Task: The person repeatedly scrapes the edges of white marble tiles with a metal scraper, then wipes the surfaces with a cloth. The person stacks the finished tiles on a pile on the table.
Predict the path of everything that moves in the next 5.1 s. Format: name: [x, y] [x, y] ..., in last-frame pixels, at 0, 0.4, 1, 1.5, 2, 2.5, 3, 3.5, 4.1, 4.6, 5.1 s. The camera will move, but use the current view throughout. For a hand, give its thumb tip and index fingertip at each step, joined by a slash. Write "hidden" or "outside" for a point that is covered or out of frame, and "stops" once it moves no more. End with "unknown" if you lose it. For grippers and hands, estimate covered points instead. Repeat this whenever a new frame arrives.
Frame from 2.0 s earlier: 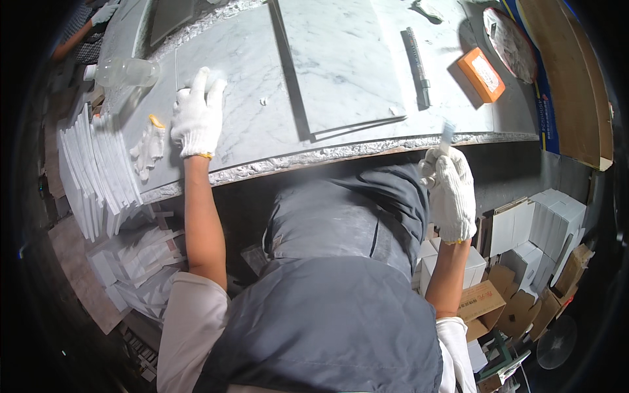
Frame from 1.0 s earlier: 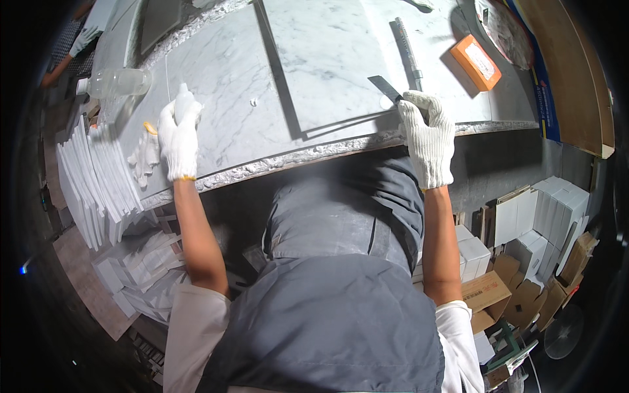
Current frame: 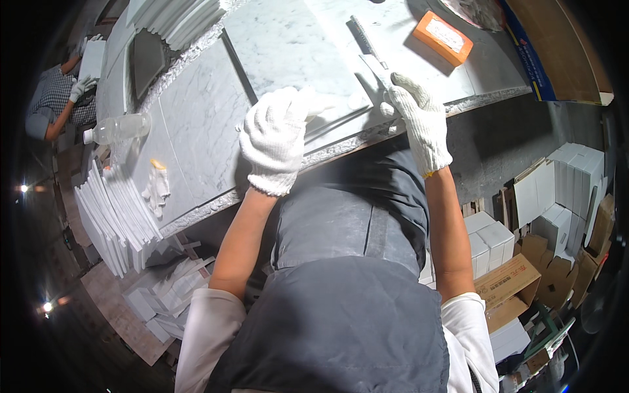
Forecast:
metal scraper blade: [376, 72] [377, 71] [378, 70] [377, 71] [385, 73] [413, 67] [426, 58] [455, 120] [450, 119] [454, 116] [384, 78]
small white glue bottle: [314, 103] [317, 102] [321, 102] [322, 102] [257, 112] [207, 122] stops
left hand: [297, 118]/[298, 99] [300, 112]/[304, 94] [309, 106]/[311, 93] [299, 115]/[316, 92] [269, 116]/[245, 98] [218, 122]/[199, 123] [239, 152]/[203, 143] [348, 109]/[363, 92] [372, 113]/[370, 73] [371, 125]/[356, 87] [384, 170]/[383, 132]
right hand: [390, 89]/[392, 80] [392, 90]/[392, 78] [393, 89]/[393, 78] [393, 87]/[393, 77] [401, 89]/[400, 78] [417, 91]/[408, 81] [427, 82]/[423, 75] [448, 137]/[442, 131] [445, 136]/[439, 130] [447, 135]/[439, 128] [403, 104]/[404, 81]

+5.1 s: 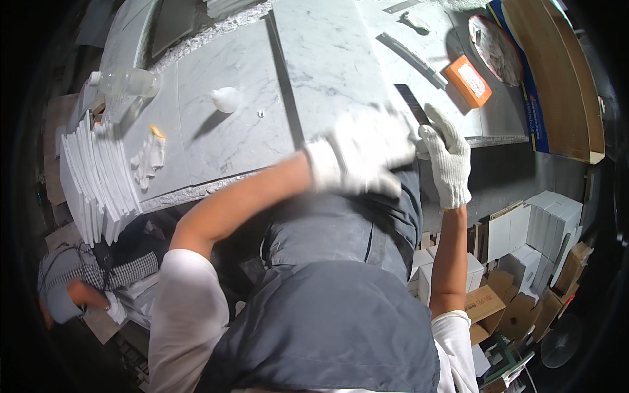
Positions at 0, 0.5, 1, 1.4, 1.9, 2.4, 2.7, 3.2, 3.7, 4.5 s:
metal scraper blade: [411, 103] [376, 99] [374, 100] [369, 113] [387, 129] [452, 141] [411, 123] [377, 100] [372, 105] [368, 112]
left hand: [395, 185]/[398, 151] [345, 148]/[354, 139] [344, 139]/[350, 129] [345, 146]/[361, 134] [350, 141]/[355, 133] [404, 223]/[416, 191] [387, 216]/[395, 196] [353, 174]/[360, 159] [353, 172]/[360, 155] [350, 171]/[359, 153]
right hand: [423, 130]/[426, 109] [400, 117]/[395, 101] [400, 115]/[393, 100] [402, 127]/[389, 111] [414, 142]/[407, 125] [446, 170]/[443, 151] [419, 147]/[423, 126] [400, 121]/[396, 104] [396, 123]/[389, 109] [394, 121]/[385, 109]

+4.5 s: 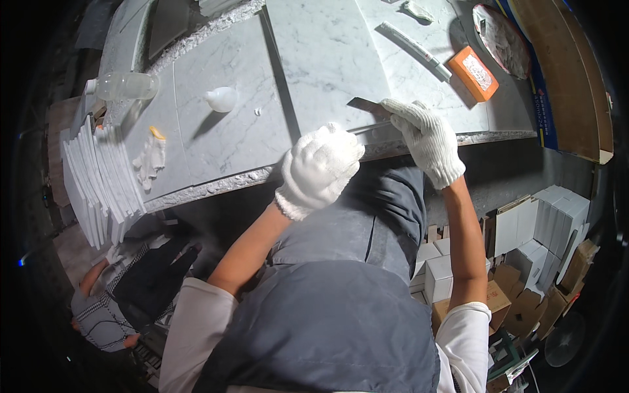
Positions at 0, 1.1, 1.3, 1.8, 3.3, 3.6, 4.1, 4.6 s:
metal scraper blade: [369, 107] [405, 163] [428, 163] [380, 139] [449, 164] [447, 166] [455, 164] [433, 149]
left hand: [351, 168]/[360, 150] [379, 162]/[387, 132] [386, 154]/[397, 125] [330, 157]/[331, 140] [346, 187]/[343, 163] [342, 153]/[342, 126] [384, 212]/[391, 192] [368, 205]/[368, 191]
right hand: [396, 116]/[386, 103] [412, 186]/[398, 168] [419, 180]/[411, 174] [395, 153]/[392, 135] [437, 179]/[434, 171] [435, 180]/[433, 172] [436, 181]/[437, 169] [415, 161]/[412, 145]

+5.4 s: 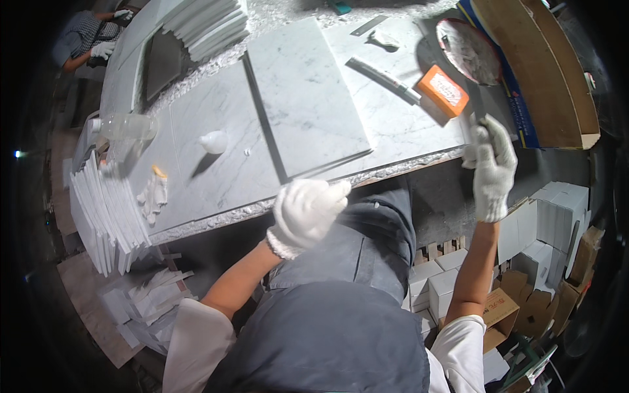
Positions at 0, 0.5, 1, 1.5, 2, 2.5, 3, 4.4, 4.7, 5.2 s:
metal scraper blade: [474, 130] [490, 68] stops
white marker pen: [384, 81] [384, 81] [388, 79] [377, 159] [396, 204] [398, 202] [445, 192] [405, 153] [426, 164] [433, 180]
left hand: [341, 200]/[345, 186] [352, 99]/[363, 82] [355, 70]/[356, 65] [373, 192]/[372, 173] [353, 217]/[354, 193] [356, 216]/[357, 196] [359, 221]/[350, 212] [337, 190]/[330, 169] [349, 189]/[343, 165] [364, 200]/[358, 180]
right hand: [474, 131]/[477, 112] [497, 69]/[498, 64] [477, 147]/[486, 131] [378, 178]/[377, 154] [374, 201]/[368, 188] [374, 205]/[373, 204] [422, 184]/[421, 187] [381, 151]/[385, 140] [411, 153]/[409, 146] [418, 170]/[417, 162]

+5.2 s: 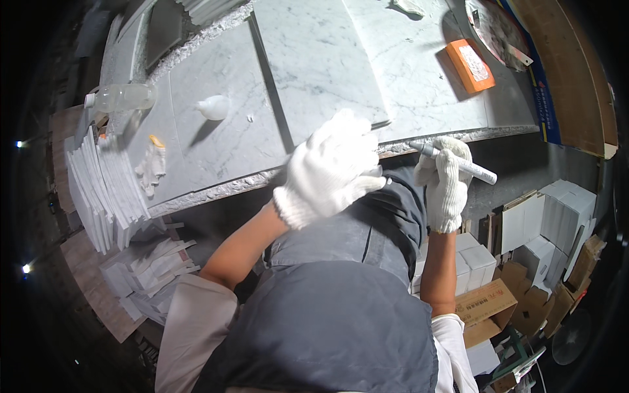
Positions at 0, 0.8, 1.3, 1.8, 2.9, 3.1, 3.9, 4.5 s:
white marker pen: [454, 161] [419, 187] [403, 182] [441, 55] [410, 47] stops
left hand: [378, 176]/[373, 154] [368, 202]/[362, 183] [359, 199]/[356, 174] [352, 152]/[353, 122] [341, 122]/[330, 88] [323, 131]/[318, 113] [280, 101]/[275, 102] [281, 91]/[273, 92]
right hand: [438, 148]/[436, 140] [381, 191]/[385, 179] [374, 181]/[374, 179] [416, 81]/[437, 74] [381, 133]/[393, 106] [374, 129]/[389, 99] [361, 135]/[368, 113] [289, 53]/[292, 28]

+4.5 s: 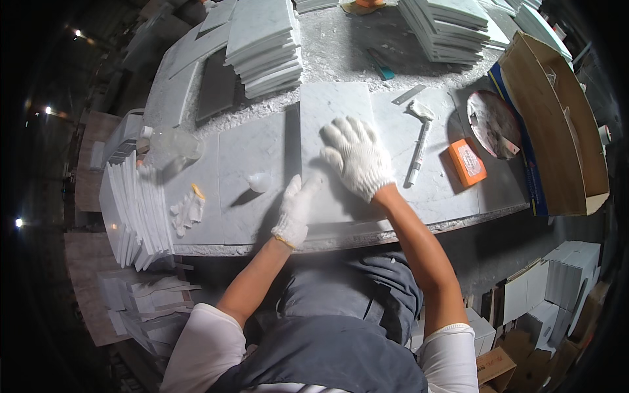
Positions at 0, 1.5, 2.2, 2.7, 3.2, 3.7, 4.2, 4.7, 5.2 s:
white marble tile: [340, 147] [312, 174] [204, 87] [223, 79] [223, 81] [217, 84] stops
left hand: [314, 177]/[305, 175] [283, 211]/[283, 197] [244, 215]/[228, 197] [244, 223]/[231, 205] [241, 223]/[232, 208] [241, 220]/[234, 208] [232, 221]/[226, 213] [374, 231]/[376, 203] [384, 145]/[375, 111]
right hand: [325, 149]/[329, 126] [351, 203]/[347, 200] [204, 84]/[220, 83] [227, 74]/[239, 72] [229, 83]/[250, 72] [215, 108]/[213, 91] [338, 177]/[331, 149] [381, 273]/[381, 257] [393, 263]/[391, 253]

